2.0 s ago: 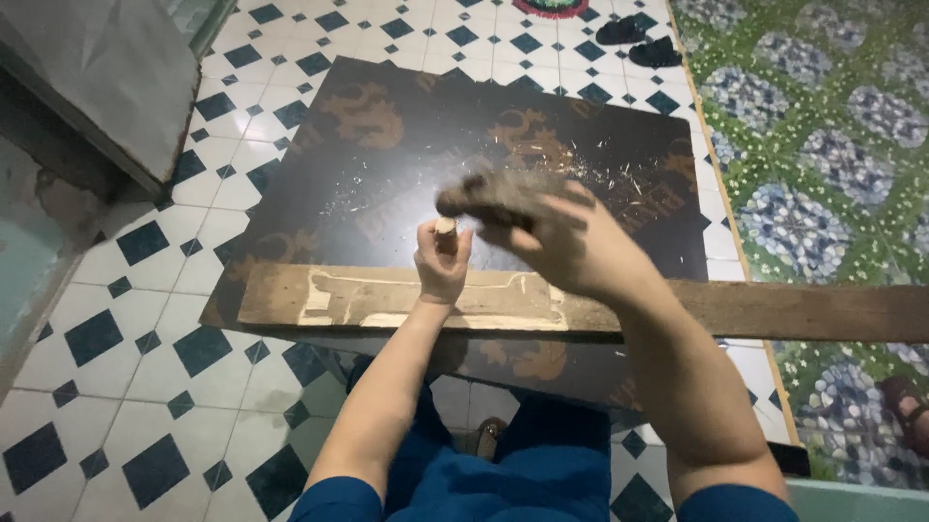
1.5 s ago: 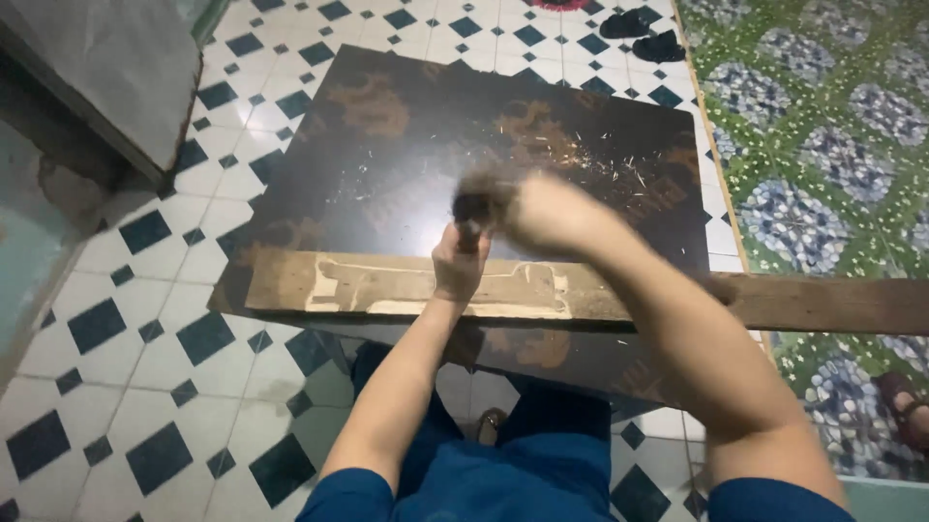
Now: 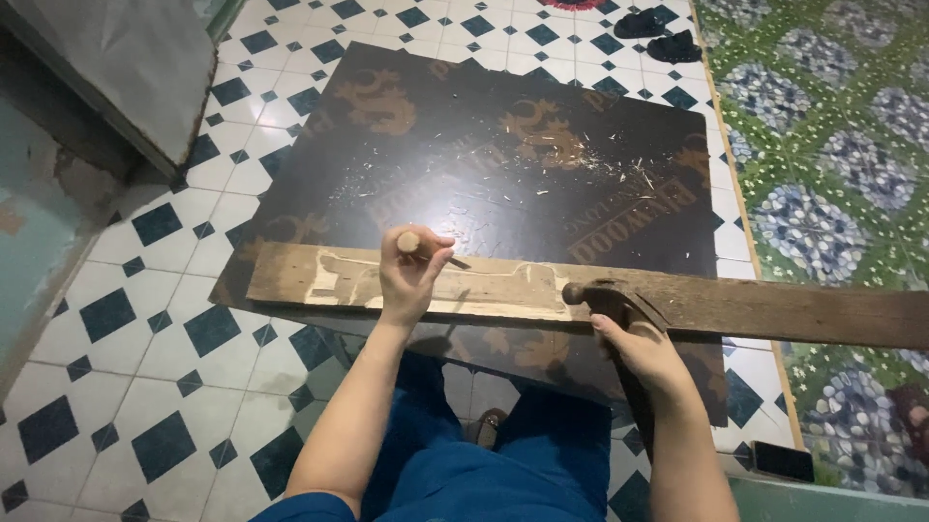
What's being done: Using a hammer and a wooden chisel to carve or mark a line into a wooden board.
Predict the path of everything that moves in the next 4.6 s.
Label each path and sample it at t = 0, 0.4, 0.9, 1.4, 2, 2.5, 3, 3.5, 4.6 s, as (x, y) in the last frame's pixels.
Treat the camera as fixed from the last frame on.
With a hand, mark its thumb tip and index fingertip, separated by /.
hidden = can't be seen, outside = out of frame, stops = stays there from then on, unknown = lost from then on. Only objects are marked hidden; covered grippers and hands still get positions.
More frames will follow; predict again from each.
claw hammer with wooden handle: (618, 319) (625, 352) (612, 374) (620, 362) (622, 375) (611, 373) (586, 314) (554, 291) (585, 310)
wooden-handled chisel: (428, 251) (429, 259) (387, 276) (385, 282) (409, 246) (451, 268) (461, 281) (473, 281) (431, 279)
left hand: (453, 245)/(425, 231) (441, 267)/(435, 264) (436, 290)/(428, 266) (438, 293)/(429, 266) (436, 246)/(426, 237) (471, 265)/(467, 252) (477, 294)/(487, 269) (487, 295)/(487, 279) (452, 264)/(441, 252)
right hand: (581, 319)/(596, 347) (594, 324)/(593, 350) (614, 324)/(608, 325) (629, 309)/(622, 312) (626, 326)/(622, 324) (607, 334)/(595, 337) (548, 315)/(553, 353) (518, 301)/(519, 295) (544, 320)/(566, 361)

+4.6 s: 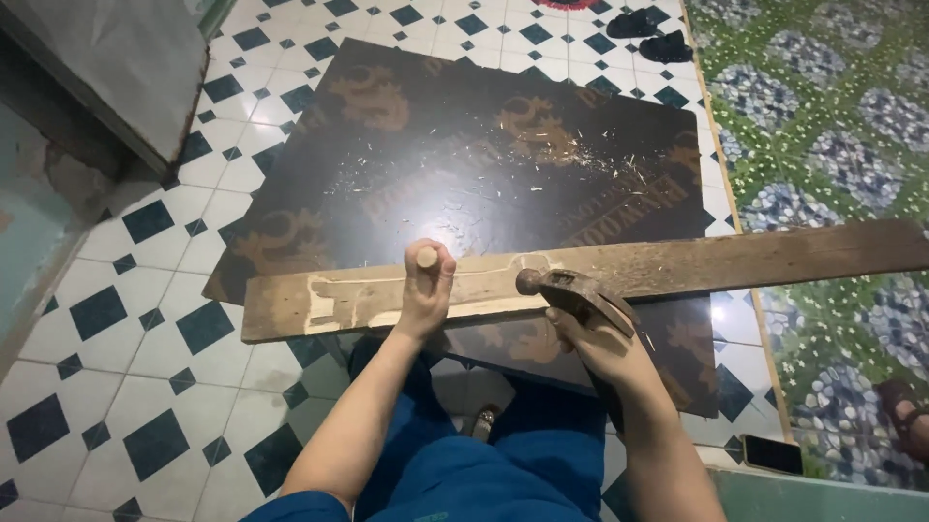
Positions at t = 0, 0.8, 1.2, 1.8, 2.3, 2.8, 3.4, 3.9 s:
claw hammer with wooden handle: (581, 302) (522, 288) (498, 273) (577, 311) (583, 314) (576, 315) (527, 230) (526, 230)
wooden-handled chisel: (428, 271) (448, 278) (450, 278) (424, 264) (443, 245) (449, 244) (475, 253) (477, 247)
left hand: (449, 257)/(439, 245) (468, 269)/(462, 258) (463, 272)/(461, 250) (441, 271)/(430, 245) (464, 255)/(462, 242) (469, 255)/(467, 238) (485, 259)/(494, 237) (479, 258)/(482, 245)
right hand: (540, 311)/(562, 352) (479, 292)/(491, 302) (483, 297)/(488, 287) (550, 318)/(555, 333) (547, 324)/(566, 358) (541, 320)/(560, 362) (503, 240)/(503, 240) (500, 248)/(519, 252)

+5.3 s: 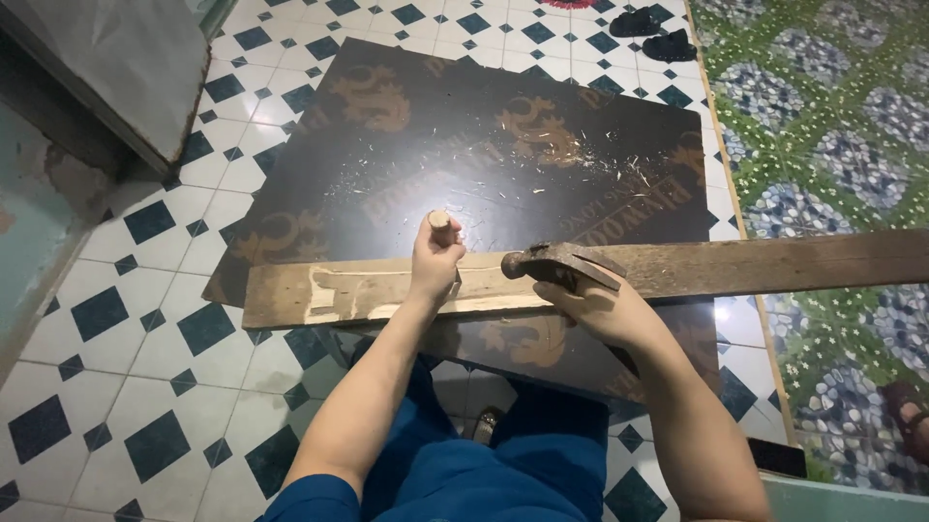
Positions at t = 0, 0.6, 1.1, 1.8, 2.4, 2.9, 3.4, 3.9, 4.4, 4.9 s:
claw hammer with wooden handle: (569, 274) (566, 276) (560, 276) (553, 273) (521, 208) (501, 222) (506, 192) (576, 254) (576, 269) (551, 257)
wooden-handled chisel: (444, 238) (441, 240) (443, 243) (443, 242) (468, 249) (467, 253) (464, 249) (410, 213) (440, 242) (453, 240)
left hand: (463, 254)/(458, 232) (459, 257)/(454, 234) (460, 259)/(456, 238) (460, 257)/(455, 237) (478, 259)/(478, 240) (471, 248)/(476, 231) (468, 264)/(473, 244) (435, 214)/(423, 206) (457, 258)/(456, 239) (466, 256)/(468, 235)
right hand: (537, 284)/(564, 319) (534, 283)/(557, 312) (534, 286)/(551, 308) (523, 286)/(539, 294) (466, 228)/(474, 221) (466, 245)/(490, 245) (459, 209)/(481, 223) (539, 273)/(549, 283) (527, 278)/(565, 323) (511, 273)/(549, 308)

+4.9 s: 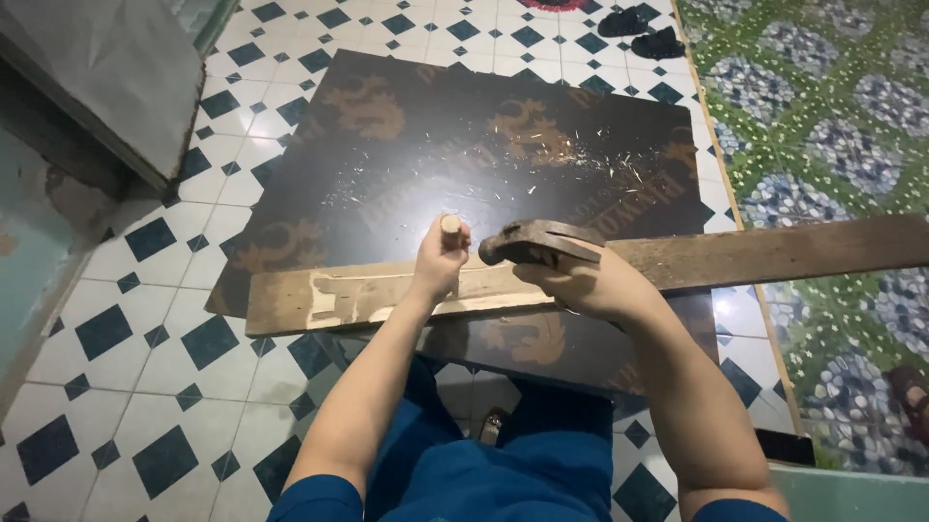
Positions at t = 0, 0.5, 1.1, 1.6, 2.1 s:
claw hammer with wooden handle: (547, 249) (508, 174) (539, 225) (594, 278) (583, 284)
wooden-handled chisel: (451, 241) (463, 239) (464, 242) (428, 210) (447, 245)
left hand: (465, 256)/(466, 235) (471, 250)/(474, 235) (474, 245)/(475, 231) (440, 177)/(443, 200) (469, 233)/(461, 248)
right hand: (509, 267)/(548, 299) (463, 220)/(487, 229) (493, 257)/(503, 246) (558, 282)/(580, 325) (549, 289)/(574, 325)

